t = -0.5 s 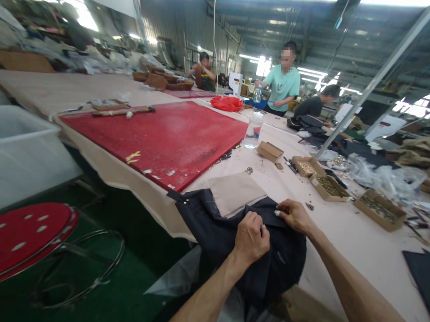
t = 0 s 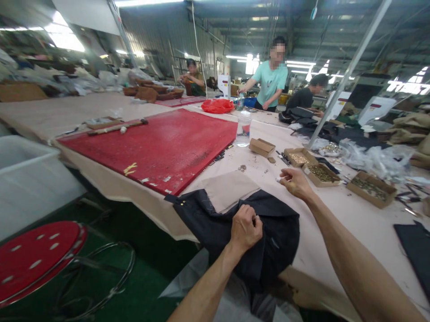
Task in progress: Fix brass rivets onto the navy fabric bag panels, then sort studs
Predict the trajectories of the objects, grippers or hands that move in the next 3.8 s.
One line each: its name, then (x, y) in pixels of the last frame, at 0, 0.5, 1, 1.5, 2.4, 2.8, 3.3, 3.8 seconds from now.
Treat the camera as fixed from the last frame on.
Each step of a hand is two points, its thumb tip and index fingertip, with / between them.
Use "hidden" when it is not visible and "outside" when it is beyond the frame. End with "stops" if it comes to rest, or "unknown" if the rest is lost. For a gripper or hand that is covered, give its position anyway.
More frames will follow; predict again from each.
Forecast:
navy fabric bag with beige panel: (239, 229) (237, 230) (240, 233) (254, 240) (262, 246) (253, 250) (248, 263) (247, 248)
left hand: (256, 218)/(256, 223) (259, 221)/(259, 226) (265, 260)/(266, 252) (245, 258)/(242, 255) (182, 289)/(181, 282) (171, 302)/(163, 289) (186, 289)/(189, 257) (208, 250)/(208, 245)
right hand: (277, 188)/(277, 184) (277, 219)/(271, 214) (282, 216)/(277, 215) (289, 224)/(286, 219) (290, 193)/(286, 190) (277, 187)/(273, 184) (277, 183)/(271, 180) (297, 192)/(291, 188)

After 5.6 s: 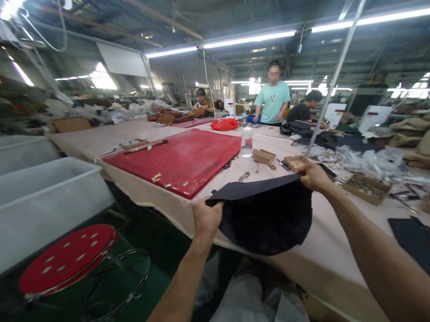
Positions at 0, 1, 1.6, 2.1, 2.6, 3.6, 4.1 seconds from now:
navy fabric bag with beige panel: (263, 213) (266, 217) (272, 220) (269, 218) (272, 218) (267, 219) (266, 217)
left hand: (223, 200)/(221, 202) (247, 198)/(245, 195) (231, 206)/(232, 203) (229, 208)/(231, 207) (238, 206)/(239, 203) (242, 212)/(240, 206) (246, 210)/(250, 204)

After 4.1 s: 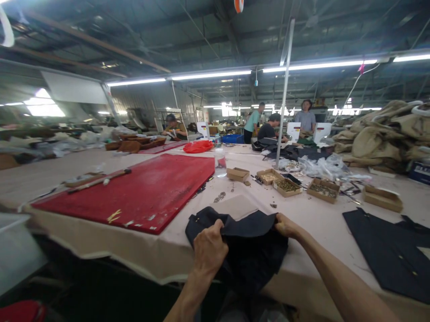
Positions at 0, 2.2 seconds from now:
navy fabric bag with beige panel: (241, 240) (251, 219)
left hand: (218, 237)/(222, 229) (257, 222)/(251, 222)
right hand: (272, 229)/(265, 225) (288, 225)/(283, 226)

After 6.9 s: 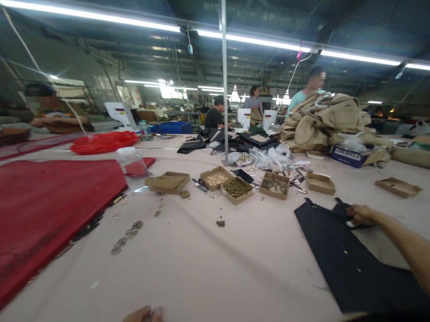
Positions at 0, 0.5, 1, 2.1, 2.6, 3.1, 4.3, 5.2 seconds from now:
navy fabric bag with beige panel: (356, 255) (379, 249) outside outside outside outside outside hidden
right hand: (350, 217)/(356, 214) (384, 211)/(383, 206) outside unknown

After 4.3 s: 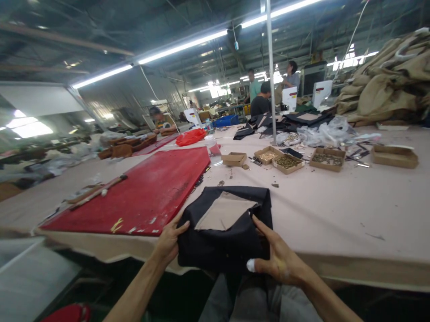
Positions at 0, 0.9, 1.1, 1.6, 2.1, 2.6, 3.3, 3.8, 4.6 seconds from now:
navy fabric bag with beige panel: (225, 228) (220, 260) (225, 260) (224, 241) (215, 227) (222, 242) (222, 248) (215, 246) (221, 256)
left hand: (193, 225)/(192, 210) (185, 210)/(186, 196) (199, 210)/(200, 197) (210, 208)/(211, 204) (248, 233)/(248, 230) (232, 231)/(229, 225) (245, 237)/(248, 230) (244, 233)/(245, 232) unknown
right hand: (253, 269)/(252, 215) outside/(229, 241) outside/(239, 238) (251, 214)/(244, 209) (234, 207)/(247, 208) (246, 214)/(249, 215) (256, 232)/(251, 230) (254, 232)/(249, 229) (262, 236)/(258, 233)

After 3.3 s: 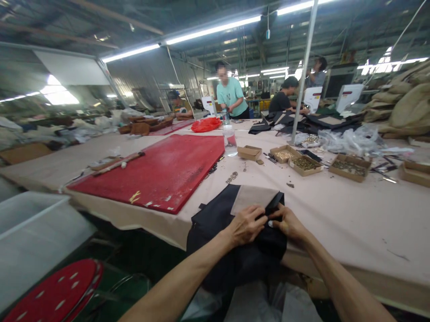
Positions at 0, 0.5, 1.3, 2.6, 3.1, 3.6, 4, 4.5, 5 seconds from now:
navy fabric bag with beige panel: (235, 234) (228, 231) (233, 241) (234, 242) (230, 239) (227, 236) (229, 237) stops
small brass rivet piece: hidden hidden hidden hidden hidden hidden (290, 186) (279, 200) (262, 219)
right hand: (271, 226)/(266, 223) (268, 225)/(264, 221) (275, 230)/(271, 227) (275, 226)/(275, 228) (272, 222)/(272, 222) (291, 187)/(290, 186) (294, 187)/(292, 185) (296, 190)/(296, 190) (268, 224)/(267, 225)

